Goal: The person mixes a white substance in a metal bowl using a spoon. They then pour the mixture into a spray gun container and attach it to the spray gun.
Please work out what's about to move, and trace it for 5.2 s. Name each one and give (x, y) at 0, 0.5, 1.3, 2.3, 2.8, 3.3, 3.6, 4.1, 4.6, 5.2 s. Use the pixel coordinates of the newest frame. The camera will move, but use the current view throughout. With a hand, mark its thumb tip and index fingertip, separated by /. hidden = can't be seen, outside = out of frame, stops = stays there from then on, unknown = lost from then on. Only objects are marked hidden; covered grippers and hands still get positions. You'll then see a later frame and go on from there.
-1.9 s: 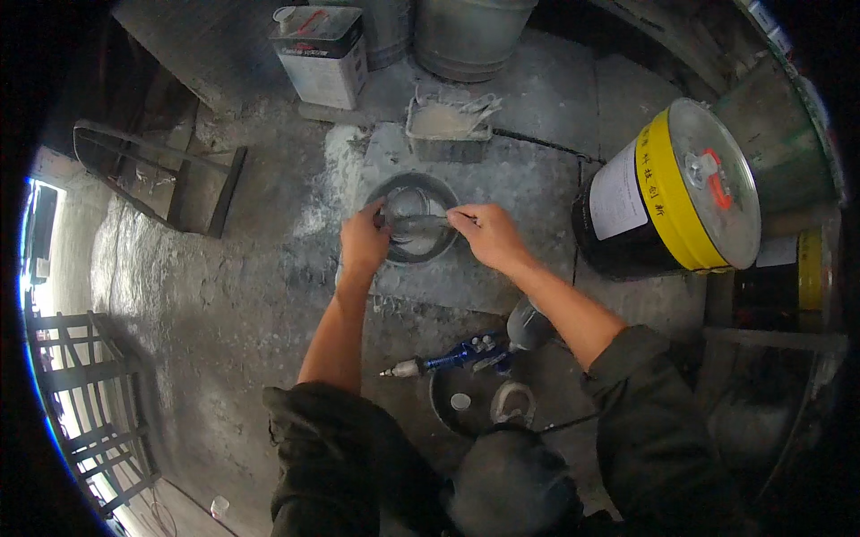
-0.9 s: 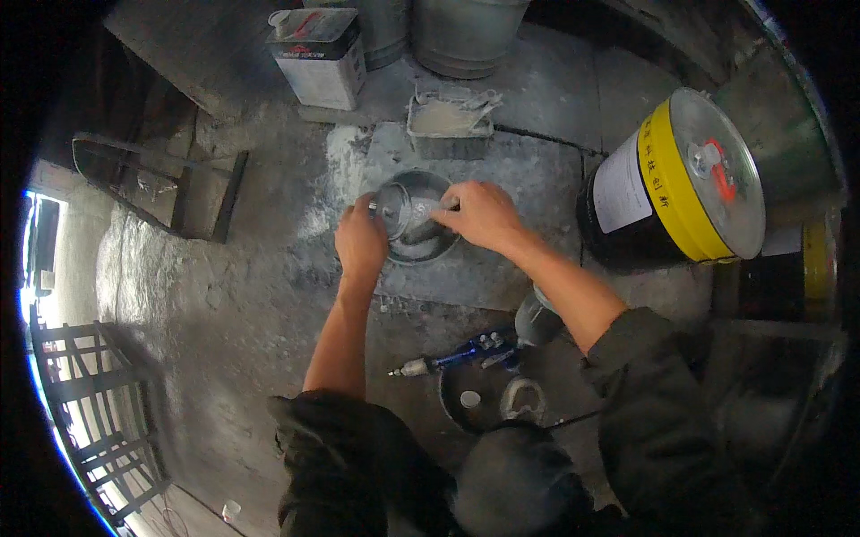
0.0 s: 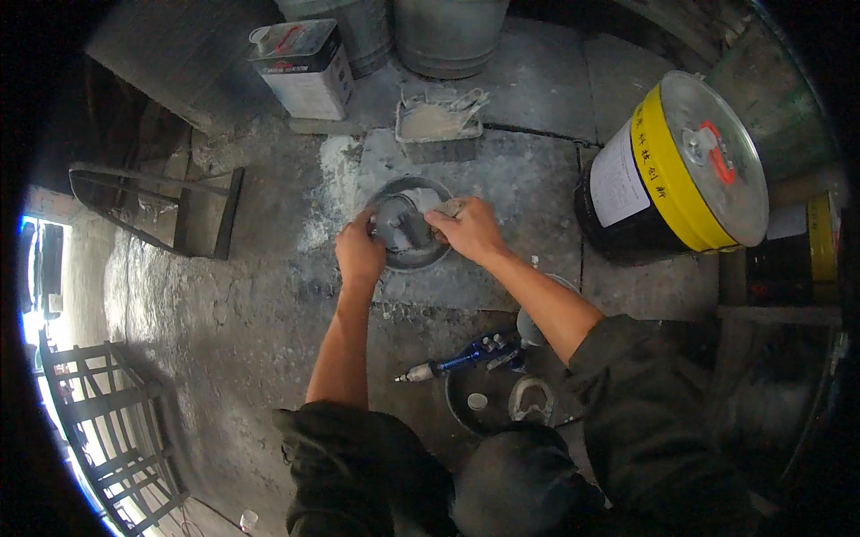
paint brush: (430, 220) (430, 214) (426, 227) (430, 226) (429, 233) (426, 240) (440, 210) (440, 223) (429, 223) (436, 227)
left hand: (375, 240)/(372, 211) (374, 243)/(377, 212) (377, 238)/(374, 207) (404, 236)/(392, 194) (399, 231)/(388, 187) (377, 239)/(382, 199) (374, 240)/(379, 198) (376, 239)/(374, 206) (383, 237)/(375, 208) (395, 242)/(388, 199)
right hand: (431, 214)/(437, 217) (426, 214)/(435, 212) (428, 230)/(425, 222) (439, 235)/(438, 222) (438, 243)/(435, 228) (439, 253)/(430, 238) (439, 217)/(443, 207) (438, 227)/(442, 216) (444, 252)/(440, 235) (447, 248)/(438, 233)

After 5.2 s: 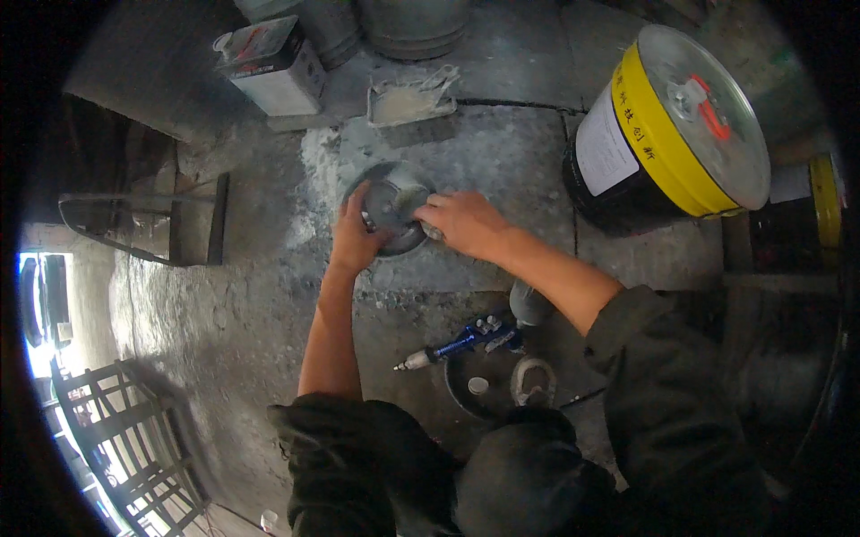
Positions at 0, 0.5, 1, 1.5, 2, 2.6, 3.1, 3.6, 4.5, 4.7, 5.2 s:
round gray cup lid: (384, 208) (385, 206) (382, 210) (363, 201) (360, 187) (500, 200) (493, 205) (487, 211) stops
paint brush: (417, 211) (414, 220) (412, 199) (414, 200) (445, 181) (515, 138) (424, 216) (415, 219) (426, 203) stops
metal bowl: (391, 209) (391, 209) (391, 209) (391, 209) (391, 209) (391, 209) (391, 209) (391, 209) (406, 196) stops
blue spray gun with cup: (486, 332) (486, 332) (486, 332) (486, 332) (486, 332) (486, 332) (486, 332) (485, 332) (344, 419) (330, 424) (339, 428)
left hand: (378, 230)/(367, 187) (370, 234)/(359, 198) (360, 231)/(353, 198) (344, 218)/(348, 198) (350, 209)/(341, 196) (489, 211)/(478, 192) (429, 356)/(430, 330) (473, 348)/(477, 329) (360, 434)/(351, 425) (359, 439)/(349, 430) (361, 444)/(355, 439)
right hand: (431, 231)/(419, 216) (425, 228)/(417, 213) (419, 211)/(418, 195) (420, 209)/(416, 195) (462, 174)/(457, 165) (569, 136)/(552, 128) (426, 219)/(429, 207) (405, 217)/(419, 208) (441, 181)/(445, 189) (444, 183)/(447, 187) (445, 185)/(453, 192)

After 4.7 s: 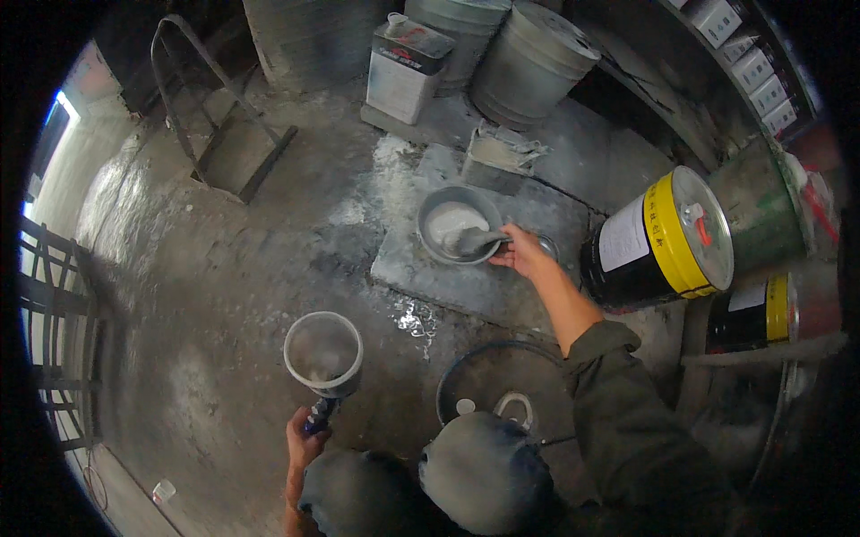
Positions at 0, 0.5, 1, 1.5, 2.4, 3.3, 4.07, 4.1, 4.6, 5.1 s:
round gray cup lid: (546, 250) (546, 250) (546, 250) (546, 250) (546, 250) (546, 250) (538, 249) (533, 243) (529, 213) (524, 216)
paint brush: (480, 239) (478, 242) (473, 236) (483, 210) (528, 143) (469, 230) stops
metal bowl: (460, 226) (460, 228) (460, 226) (467, 204) (525, 114) (455, 221) (453, 230) stops
blue spray gun with cup: (324, 399) (325, 408) (301, 412) (296, 413) (308, 417) (304, 414) (306, 404) (305, 406) (306, 392) (398, 360)
left hand: (326, 432)/(318, 419) (324, 439)/(318, 433) (301, 443)/(293, 426) (301, 447)/(293, 438) (315, 454)/(308, 447) (306, 452)/(299, 448) (298, 441)/(280, 423) (296, 442)/(277, 424) (310, 423)/(299, 409) (373, 393)/(365, 385)
right hand: (501, 227)/(496, 233) (501, 229)/(499, 239) (489, 225)/(490, 233) (497, 197)/(506, 200) (544, 125)/(544, 87) (486, 215)/(490, 222) (524, 268)/(554, 228) (520, 264)/(553, 226) (541, 222)/(569, 199) (712, 211)/(708, 217)

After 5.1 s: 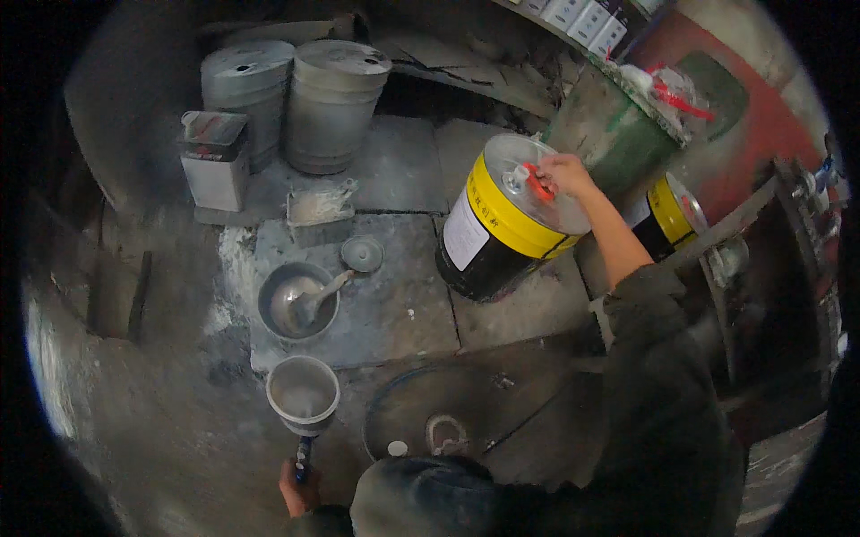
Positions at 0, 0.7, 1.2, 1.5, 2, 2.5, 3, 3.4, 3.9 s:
blue spray gun with cup: (305, 438) (325, 445) (327, 461) (324, 467) (326, 468) (327, 459) (325, 466) (326, 468) (326, 461)
black and yellow drum: (508, 215) (489, 245) (431, 325) (427, 329) (425, 330) (425, 326) stops
left hand: (310, 472)/(300, 468) (323, 480)/(315, 473) (325, 500)/(317, 489) (323, 504)/(316, 492) (328, 507)/(318, 495) (328, 497)/(320, 486) (326, 501)/(319, 493) (327, 504)/(318, 492) (324, 496)/(319, 487)
right hand: (541, 159)/(541, 166) (511, 199)/(514, 217) (372, 386)/(376, 406) (363, 401)/(369, 416) (357, 404)/(365, 418) (386, 368)/(392, 391) (363, 397)/(369, 415) (360, 401)/(368, 417) (383, 371)/(391, 392)

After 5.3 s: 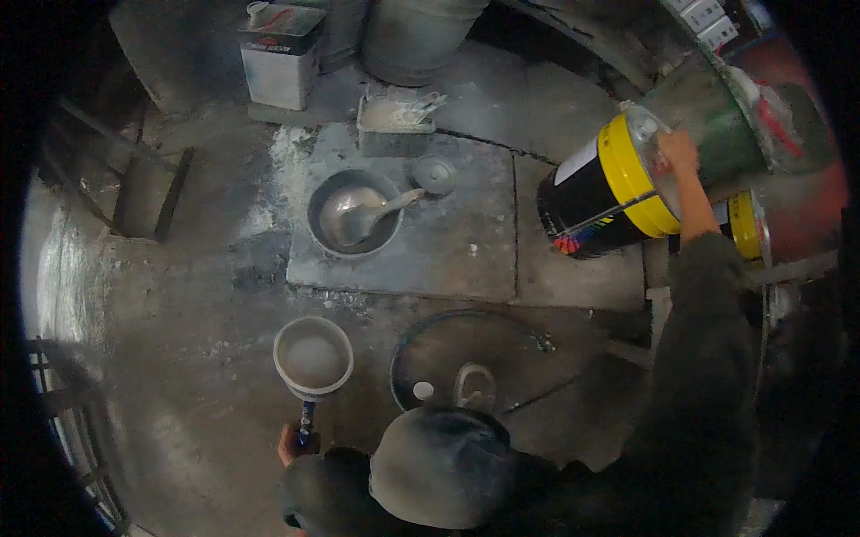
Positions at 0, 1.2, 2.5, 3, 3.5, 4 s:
round gray cup lid: (433, 175) (476, 161) (421, 350) (408, 311) (326, 308) (445, 142)
blue spray gun with cup: (309, 401) (331, 401) (363, 371) (342, 360) (311, 372) (353, 257)
black and yellow drum: (611, 188) (639, 185) stops
air hose with metal coupler: (437, 317) (437, 317) (437, 317) (437, 317) (452, 314) (404, 320)
left hand: (313, 435)/(301, 428) (335, 432)/(324, 425) (350, 406)/(346, 394) (331, 393)/(324, 387) (309, 398)/(300, 396) (360, 347)/(319, 306)
right hand: (660, 132)/(665, 144) (477, 183)/(492, 135) (463, 370)/(393, 351) (397, 329)/(404, 266) (551, 352)/(560, 338) (521, 334)/(518, 302)

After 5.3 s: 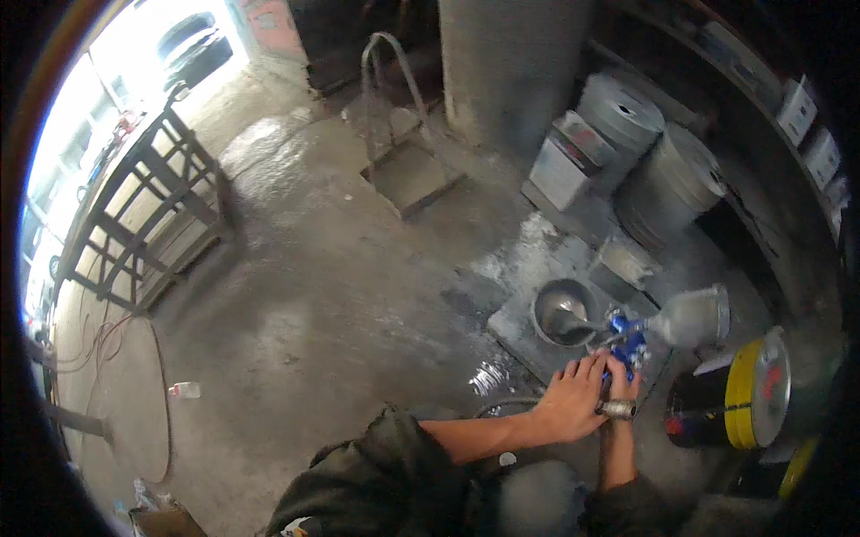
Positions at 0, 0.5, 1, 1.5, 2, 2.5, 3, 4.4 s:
round gray cup lid: (722, 315) (753, 320) (732, 272) (712, 299) (767, 301) (833, 267) (833, 243) (820, 363)
blue spray gun with cup: (626, 336) (661, 331) (688, 348) (670, 366) (704, 333) (760, 276) (751, 257) (732, 367)
air hose with metal coupler: (517, 401) (529, 396) (507, 417) (495, 416) (487, 418) (504, 414) (506, 427) (588, 464)
left hand: (595, 408)/(600, 354) (595, 443)/(618, 430) (627, 449)/(619, 425) (621, 418)/(605, 402) (612, 407)/(596, 399) (620, 401)/(607, 397) (620, 407)/(600, 409) (733, 411)/(746, 398)
right hand: (612, 356)/(610, 350) (649, 341)/(647, 343) (686, 350)/(687, 361) (658, 371)/(661, 377) (695, 333)/(688, 326) (756, 270)/(751, 290) (741, 260)/(742, 289) (709, 392)/(719, 382)

